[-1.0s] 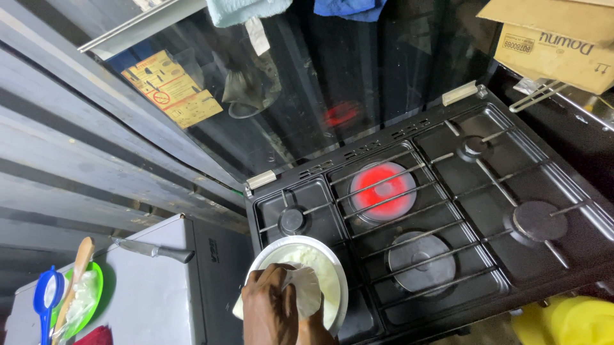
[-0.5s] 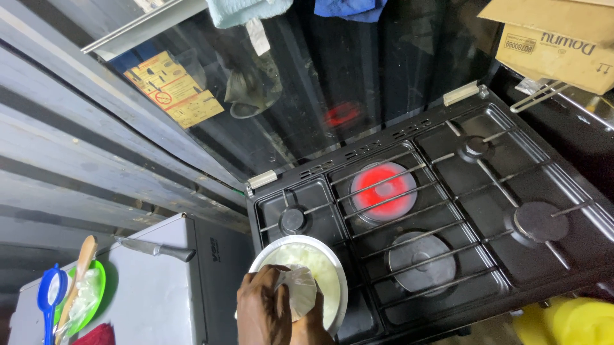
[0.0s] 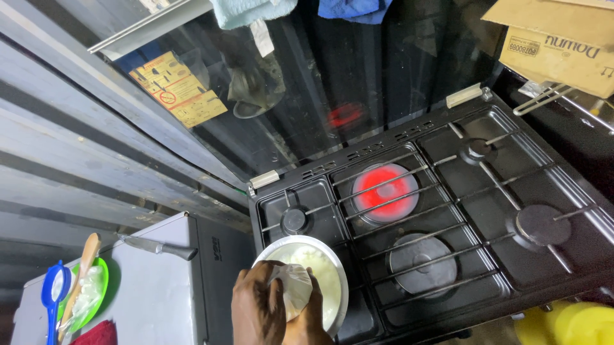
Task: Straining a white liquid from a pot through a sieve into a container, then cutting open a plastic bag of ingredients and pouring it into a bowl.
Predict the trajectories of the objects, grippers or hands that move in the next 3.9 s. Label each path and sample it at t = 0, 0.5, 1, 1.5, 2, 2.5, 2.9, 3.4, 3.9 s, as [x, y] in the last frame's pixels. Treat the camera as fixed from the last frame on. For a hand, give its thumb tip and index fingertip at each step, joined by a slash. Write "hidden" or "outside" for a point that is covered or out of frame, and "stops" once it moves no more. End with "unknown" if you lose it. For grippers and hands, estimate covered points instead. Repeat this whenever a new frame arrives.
clear plastic bag of white ingredient: [293, 289] [288, 288] [285, 296] [280, 302] [278, 302] [277, 298] stops
left hand: [271, 281]/[285, 275] [263, 274]/[283, 263] [257, 286]/[282, 266] [251, 292]/[276, 273] [251, 288]/[275, 274] [251, 286]/[275, 272] stops
right hand: [310, 317]/[280, 316] [308, 268]/[275, 266] [301, 275]/[268, 275] [296, 281]/[268, 281] [290, 281]/[270, 279] [288, 282]/[274, 276] [287, 282]/[270, 277] [290, 282]/[276, 270] [286, 284]/[275, 275]

